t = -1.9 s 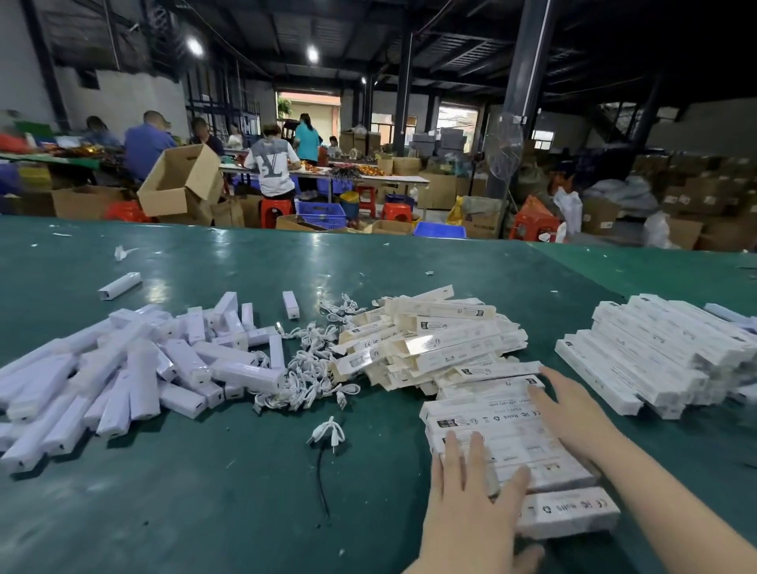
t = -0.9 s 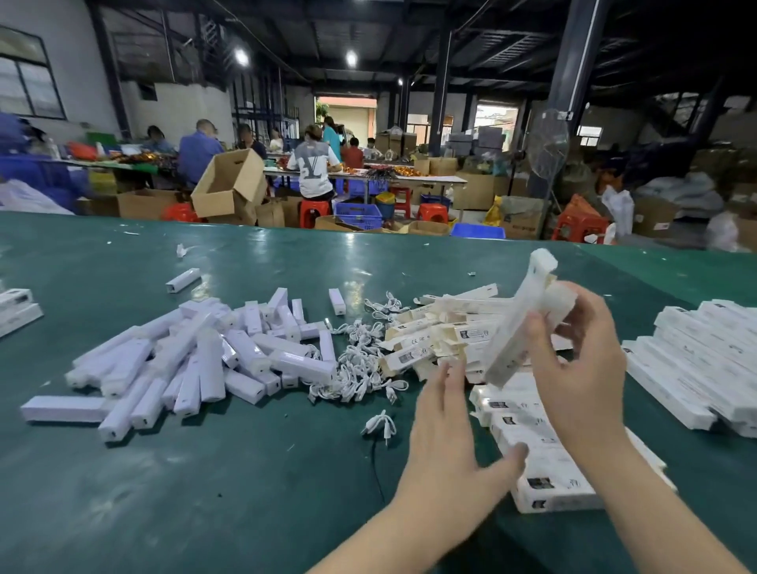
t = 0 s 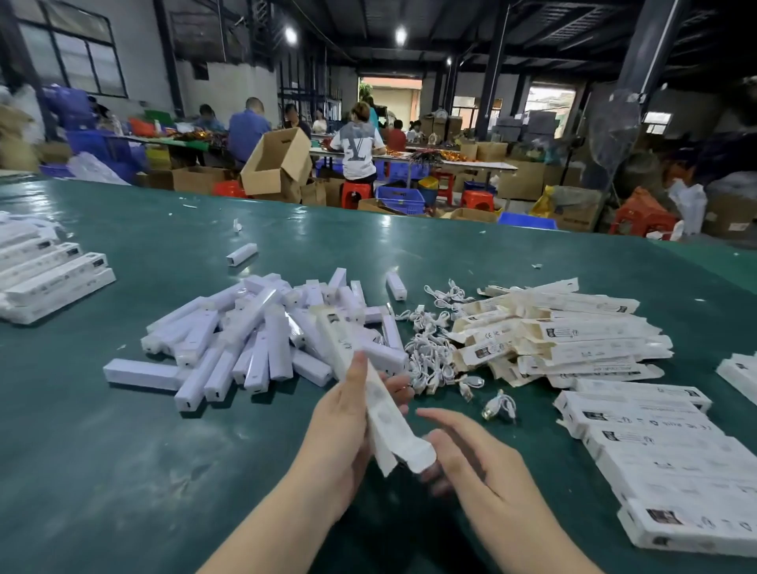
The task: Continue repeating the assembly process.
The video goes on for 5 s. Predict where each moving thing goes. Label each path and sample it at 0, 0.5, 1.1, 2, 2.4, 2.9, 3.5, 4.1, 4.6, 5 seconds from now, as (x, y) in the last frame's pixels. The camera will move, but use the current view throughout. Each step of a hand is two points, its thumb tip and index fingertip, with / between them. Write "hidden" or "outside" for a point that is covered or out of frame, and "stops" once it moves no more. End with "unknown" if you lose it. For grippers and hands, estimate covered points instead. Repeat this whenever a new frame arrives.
white product carton: (369, 391) (393, 393) (388, 393) (371, 386) (378, 389) (377, 389) (383, 390) (411, 408) (307, 345) (326, 361)
left hand: (369, 354)/(405, 377) (414, 380)/(411, 384) (398, 382)/(404, 386) (389, 373)/(397, 382) (398, 379)/(402, 383) (398, 377)/(404, 383) (402, 382)/(411, 392) (430, 404)/(448, 432) (312, 375)/(292, 378) (300, 397)/(304, 395)
right hand: (429, 436)/(403, 415) (446, 456)/(433, 409) (444, 439)/(451, 436) (425, 459)/(425, 479) (429, 462)/(422, 489) (437, 448)/(432, 454) (436, 469)/(421, 403) (412, 507)/(431, 396) (438, 465)/(433, 400) (436, 468)/(426, 412)

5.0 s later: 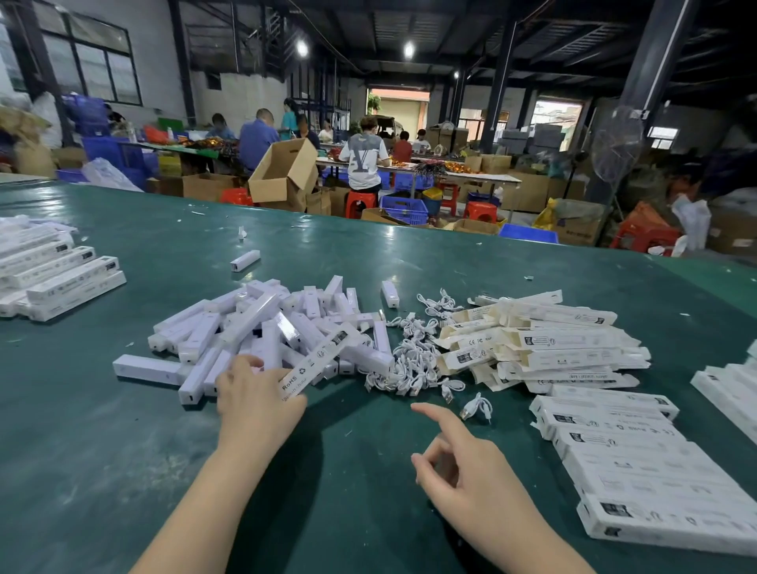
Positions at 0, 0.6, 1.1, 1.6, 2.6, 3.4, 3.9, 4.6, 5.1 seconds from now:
white product carton: (317, 361) (422, 386) (404, 399) (401, 402) (418, 413) (393, 400) (378, 413) (403, 401) (407, 421)
white LED light bar: (272, 348) (462, 418) (532, 375) (514, 395) hidden hidden hidden hidden hidden
coiled white USB cable: (477, 408) (477, 408) (477, 408) hidden hidden (449, 436) (423, 450) (474, 388) (466, 398)
left hand: (292, 393)/(296, 392) (422, 443)/(421, 425) (390, 420)/(371, 408) (387, 423)/(364, 420) (402, 441)/(375, 440) (412, 425)/(407, 413) (419, 442)/(401, 425) (371, 422)/(367, 419) (387, 441)/(392, 426)
right hand: (410, 458)/(403, 407) (457, 415)/(449, 401) (546, 368)/(563, 347) (521, 385)/(530, 367) (481, 395)/(458, 397) (454, 426)/(436, 427) (415, 445)/(406, 426) (469, 399)/(474, 368) (453, 409)/(465, 394)

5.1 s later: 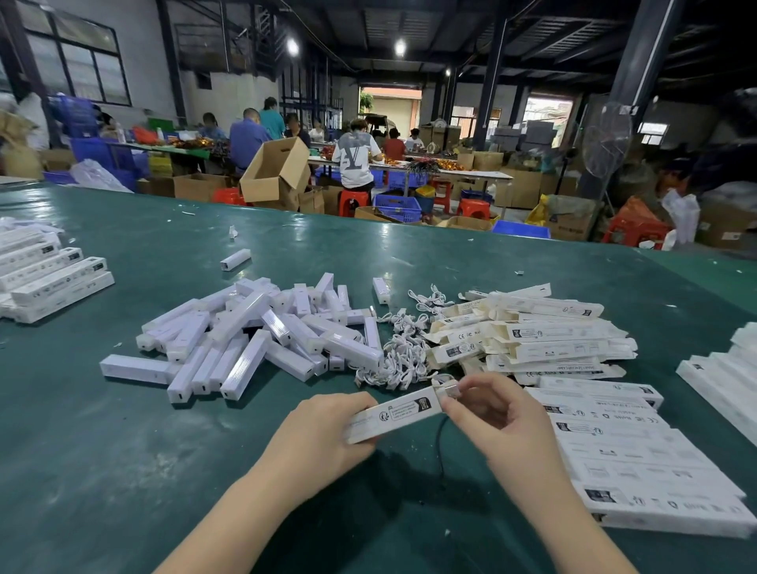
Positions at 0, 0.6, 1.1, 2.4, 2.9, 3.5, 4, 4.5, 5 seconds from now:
white product carton: (394, 414) (396, 412) (387, 393) (408, 403) (401, 403) (400, 413) (399, 416) (405, 406) (450, 388)
left hand: (375, 435)/(380, 420) (381, 436)/(381, 422) (374, 419)/(365, 423) (391, 428)/(394, 408) (380, 428)/(383, 407) (383, 432)/(394, 407) (376, 437)/(393, 406) (390, 426)/(393, 398) (416, 425)/(423, 382)
right hand: (439, 402)/(449, 386) (447, 405)/(435, 386) (409, 427)/(410, 361) (411, 416)/(447, 349) (406, 440)/(426, 353) (448, 398)/(434, 373) (441, 399)/(429, 385) (386, 439)/(423, 358) (454, 392)/(457, 367)

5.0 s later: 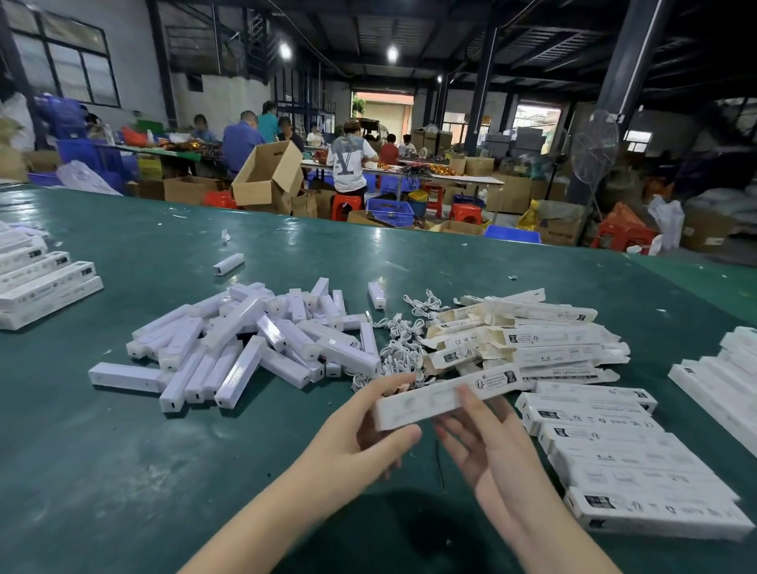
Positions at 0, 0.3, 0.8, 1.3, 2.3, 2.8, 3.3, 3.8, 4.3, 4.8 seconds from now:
white product carton: (450, 395) (443, 413) (532, 361) (619, 407) stops
white product carton: (453, 354) (453, 354) (453, 354) (453, 354) (413, 304) (335, 431) (330, 429) (300, 400) (315, 383) (307, 380)
white LED light bar: (348, 355) (348, 355) (348, 355) (348, 355) (348, 355) (349, 357) (440, 374) (412, 492) (385, 436) (387, 442)
left hand: (416, 434)/(424, 390) (441, 465)/(454, 405) (404, 421)/(421, 390) (368, 417)/(386, 407) (359, 360)/(372, 364) (342, 375)/(348, 366) (309, 348)/(348, 366) (258, 334)/(301, 336) (343, 379)/(344, 387) (337, 372)/(340, 377)
right hand: (454, 399)/(455, 374) (452, 402)/(472, 358) (491, 380)/(486, 368) (428, 436)/(421, 413) (420, 368)/(395, 330) (377, 376)/(360, 340) (460, 341)/(468, 307) (327, 454)/(339, 439) (341, 431)/(357, 422) (346, 427)/(351, 433)

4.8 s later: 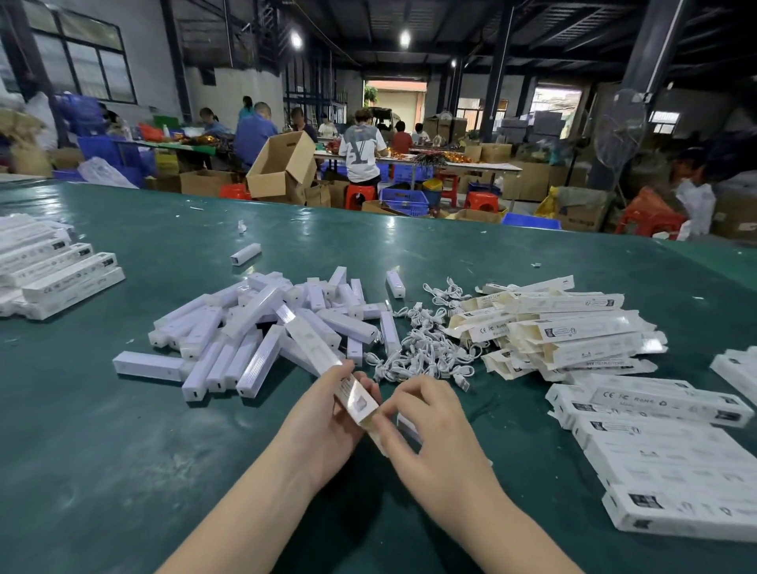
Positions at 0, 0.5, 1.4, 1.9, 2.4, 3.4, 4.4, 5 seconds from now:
white product carton: (331, 369) (333, 370) (349, 367) (335, 355) (337, 352) (346, 369) (344, 362) (330, 351)
white LED light bar: (420, 436) (455, 446) stops
left hand: (361, 361)/(364, 367) (356, 355)/(361, 360) (369, 348)/(382, 353) (362, 339)/(374, 354) (363, 339)/(376, 354) (376, 352)/(382, 372) (361, 344)/(380, 363) (344, 334)/(377, 354)
right hand: (372, 419)/(377, 424) (366, 423)/(375, 446) (360, 418)/(368, 379) (355, 425)/(352, 439) (361, 420)/(359, 429) (363, 423)/(388, 416) (360, 422)/(398, 420) (377, 400)/(387, 405)

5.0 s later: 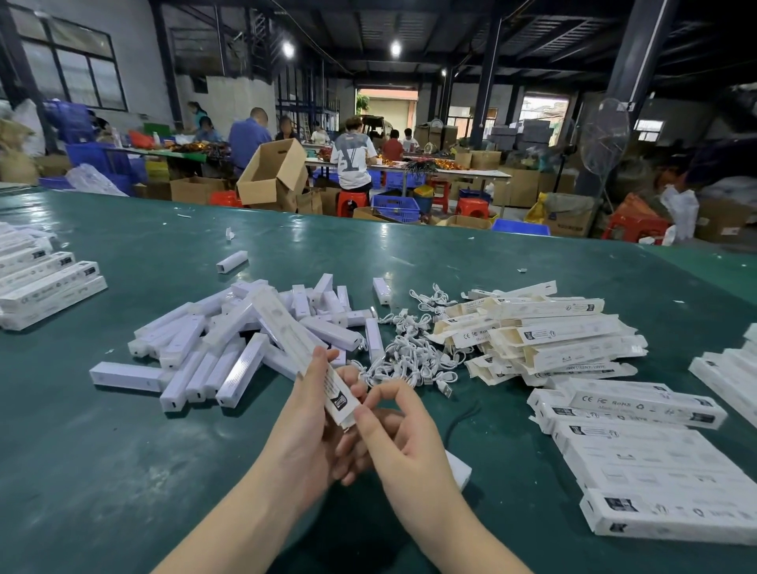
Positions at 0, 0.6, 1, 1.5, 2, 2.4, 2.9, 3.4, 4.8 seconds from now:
white product carton: (307, 359) (307, 359) (354, 371) (327, 351) (371, 367) (377, 377) (380, 385) (383, 384) (368, 356)
white LED light bar: (440, 458) (440, 458) (425, 447) (406, 432) (473, 353) (470, 345) (460, 346) (479, 350) hidden
coiled white USB cable: (446, 382) (446, 382) (446, 382) (446, 382) (446, 382) (446, 382) (446, 382) (446, 382) (437, 424)
left hand: (322, 342)/(355, 362) (325, 345)/(353, 368) (362, 360)/(387, 384) (368, 372)/(368, 376) (363, 403)/(330, 393) (376, 406)/(337, 392) (358, 413)/(347, 397) (365, 422)/(352, 395) (360, 397)/(353, 394)
right hand: (355, 408)/(365, 412) (346, 412)/(363, 419) (329, 442)/(371, 377) (342, 448)/(371, 341) (472, 335)/(500, 325) (469, 341)/(489, 314) (459, 344)/(480, 308) (483, 334)/(498, 319) (412, 436)/(406, 402)

